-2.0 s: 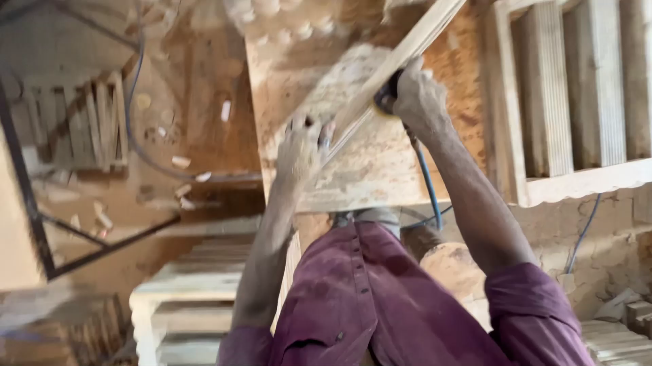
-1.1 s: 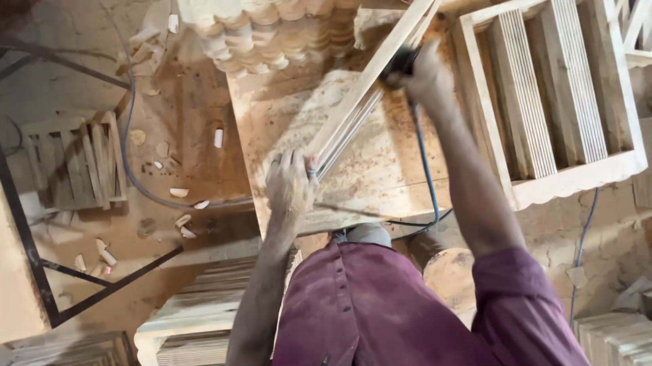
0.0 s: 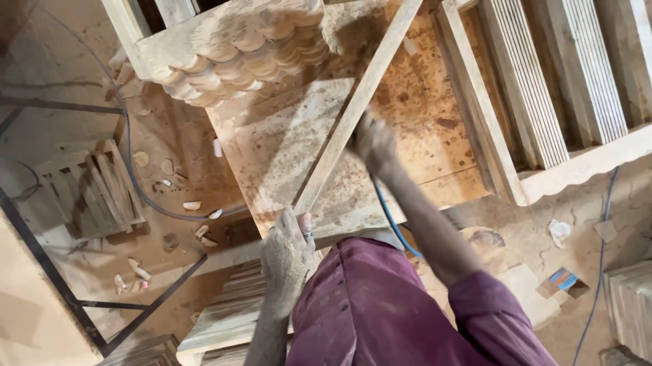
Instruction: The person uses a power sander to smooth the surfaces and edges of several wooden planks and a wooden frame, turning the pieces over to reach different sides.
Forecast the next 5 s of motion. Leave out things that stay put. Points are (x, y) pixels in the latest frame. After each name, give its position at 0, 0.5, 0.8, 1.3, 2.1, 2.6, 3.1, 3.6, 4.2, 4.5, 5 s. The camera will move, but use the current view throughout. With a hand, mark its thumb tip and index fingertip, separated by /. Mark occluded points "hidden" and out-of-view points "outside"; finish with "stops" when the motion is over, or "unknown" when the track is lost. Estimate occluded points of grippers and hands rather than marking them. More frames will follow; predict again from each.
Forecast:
slatted wooden frame: (354, 110) (347, 129) (341, 143) (321, 147) (350, 105) (341, 112) (327, 145) (314, 146) (321, 127) (339, 131) (321, 194)
black and yellow power sander: (360, 132) (365, 135) (335, 192) (349, 135) (379, 102) (349, 154) (356, 155) (337, 177) (390, 91) (386, 155) (441, 221)
left hand: (305, 214)/(289, 213) (313, 205)/(295, 198) (312, 196)/(295, 199) (275, 209)/(262, 212) (294, 217)/(279, 210) (295, 209)/(277, 205) (307, 194)/(288, 189) (288, 173)/(267, 172) (250, 192)/(237, 198) (301, 182)/(294, 160) (325, 211)/(322, 194)
right hand: (350, 128)/(361, 108) (354, 139)/(368, 115) (330, 194)/(336, 181) (345, 148)/(364, 125) (367, 105)/(386, 87) (336, 161)/(349, 145) (342, 163)/(358, 144) (334, 186)/(337, 171) (387, 108)/(409, 87) (386, 164)/(402, 147) (434, 232)/(460, 223)

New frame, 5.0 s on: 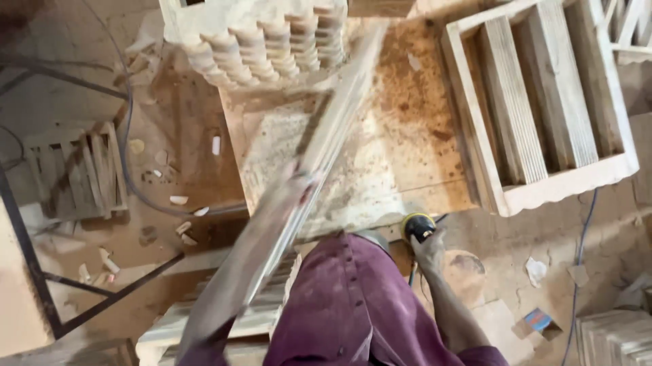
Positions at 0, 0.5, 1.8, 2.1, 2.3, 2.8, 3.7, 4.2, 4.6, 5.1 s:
slatted wooden frame: (316, 163) (204, 159) (338, 71) (344, 72) (331, 87) (331, 101) (336, 85) (349, 91) (348, 90) (352, 104)
black and yellow power sander: (419, 228) (429, 220) (362, 87) (344, 126) (329, 148) (339, 154) (392, 93) (388, 76) (348, 134) (374, 120)
left hand: (318, 176)/(317, 165) (216, 148)/(216, 151) (295, 134)/(273, 144) (306, 120)/(282, 126) (309, 114)/(284, 124) (330, 102)/(303, 94) (300, 93)/(277, 98) (325, 128)/(306, 125) (339, 110)/(315, 103) (318, 162)/(295, 161)
right hand: (412, 237)/(435, 230) (422, 230)/(444, 222) (353, 88)/(364, 74) (338, 136)/(346, 116) (329, 151)/(333, 134) (327, 161)/(333, 146) (388, 104)/(408, 89) (375, 75)/(399, 57) (344, 134)/(361, 111) (380, 98)/(366, 100)

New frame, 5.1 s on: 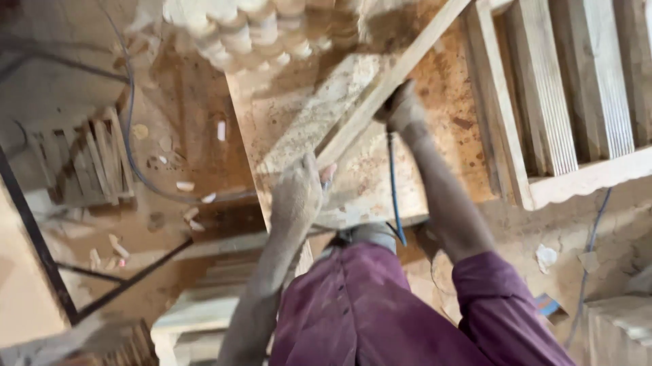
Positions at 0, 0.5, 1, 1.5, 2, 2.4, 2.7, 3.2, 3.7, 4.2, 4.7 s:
slatted wooden frame: (375, 97) (363, 116) (356, 104) (371, 80) (376, 68) (376, 72) (377, 77) (360, 85) (355, 85) (355, 101) (362, 91)
black and yellow power sander: (392, 104) (349, 148) (358, 122) (419, 48) (438, 8) (417, 37) (427, 48) (414, 106) (380, 82) (327, 155) (411, 43)
left hand: (335, 165)/(308, 162) (338, 155)/(314, 147) (311, 154)/(292, 149) (312, 152)/(291, 155) (316, 158)/(294, 154) (325, 163)/(301, 162) (322, 166)/(301, 163) (320, 162)/(303, 152) (329, 132)/(313, 127) (317, 123)/(309, 110) (312, 161)/(294, 131)
right hand: (402, 80)/(384, 80) (333, 157)/(351, 134) (353, 136)/(371, 114) (414, 61)/(441, 41) (432, 12)/outside (406, 32)/(440, 14) (417, 48)/(459, 22) (409, 103)/(439, 91) (373, 77)/(407, 42) (314, 164)/(337, 140) (404, 60)/(438, 29)

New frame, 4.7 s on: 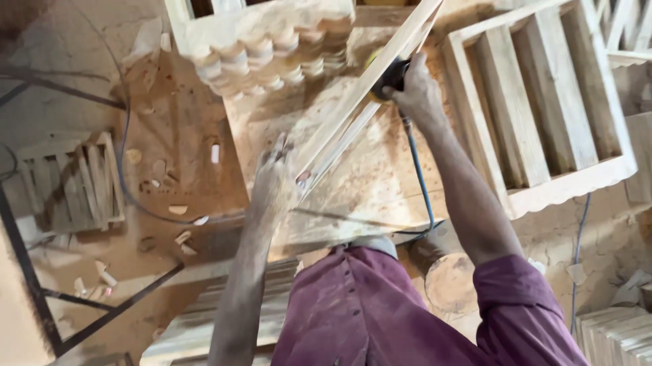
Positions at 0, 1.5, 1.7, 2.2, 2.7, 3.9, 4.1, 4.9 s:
slatted wooden frame: (351, 112) (405, 91) (410, 123) (344, 144) (264, 128) (325, 173) (324, 170) (324, 165)
black and yellow power sander: (391, 77) (523, 181) (522, 184) (514, 190) (514, 201) (524, 103) (529, 112) (519, 72)
left hand: (309, 173)/(293, 146) (320, 165)/(311, 169) (304, 184)/(301, 190) (307, 160)/(297, 169) (399, 102)/(400, 87) (393, 154)/(342, 153) (390, 155)/(340, 154) (391, 154)/(344, 149)
right hand: (387, 91)/(413, 67) (514, 191)/(554, 190) (514, 195)/(552, 194) (505, 200)/(543, 198) (503, 207)/(538, 206) (534, 99)/(565, 56) (540, 111)/(568, 71) (514, 84)/(525, 63)

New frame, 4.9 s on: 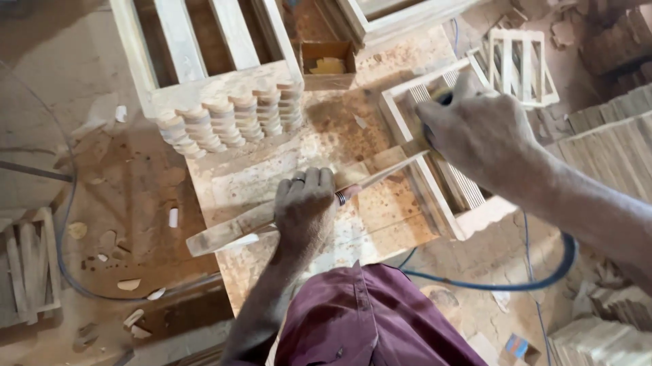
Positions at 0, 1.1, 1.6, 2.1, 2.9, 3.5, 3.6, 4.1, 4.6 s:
slatted wooden frame: (306, 200) (310, 203) (321, 196) (320, 201) (320, 195) (321, 193) (321, 190) (310, 187) (311, 184)
black and yellow power sander: (436, 117) (421, 123) (446, 116) (422, 126) (393, 139) (389, 137) (415, 110) (415, 124) (383, 114)
left hand: (358, 184)/(321, 186) (337, 185)/(310, 193) (344, 188)/(316, 192) (342, 179)/(313, 185) (353, 182)/(315, 188) (351, 175)/(310, 187) (352, 176)/(314, 182) (352, 168)/(315, 178) (356, 172)/(316, 175)
right hand: (435, 125)/(438, 111) (417, 135)/(412, 119) (449, 106)/(449, 90) (423, 129)/(452, 66) (400, 134)/(410, 101) (389, 140)/(395, 104) (411, 115)/(424, 82) (411, 130)/(418, 81) (385, 125)/(376, 89)

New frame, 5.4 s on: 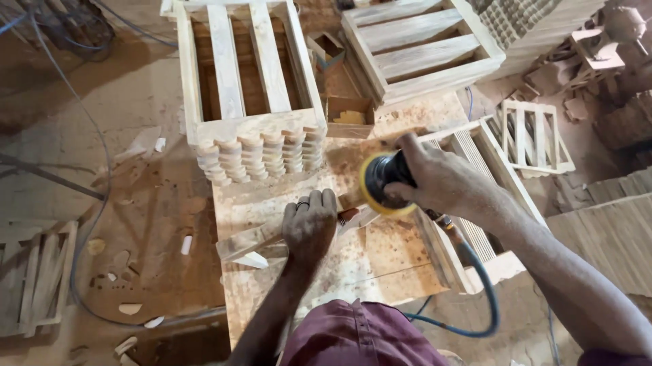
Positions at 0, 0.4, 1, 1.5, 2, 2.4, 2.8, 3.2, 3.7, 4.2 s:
black and yellow power sander: (387, 181) (365, 187) (367, 193) (369, 196) (379, 184) (375, 185) (390, 179) (366, 187) (343, 199) (329, 203)
left hand: (356, 203)/(324, 205) (309, 206)/(290, 212) (324, 217)/(289, 222) (326, 210)/(291, 215) (335, 209)/(298, 214) (339, 212)/(298, 213) (336, 214)/(296, 211) (333, 210)/(298, 212) (296, 238)/(273, 222) (302, 234)/(276, 218)
right hand: (391, 187)/(406, 149) (371, 190)/(384, 157) (367, 200)/(380, 165) (367, 195)/(387, 167) (382, 194)/(392, 158) (372, 190)/(377, 162) (393, 181)/(403, 155) (369, 192)/(374, 154) (352, 210)/(349, 170) (337, 219)/(326, 178)

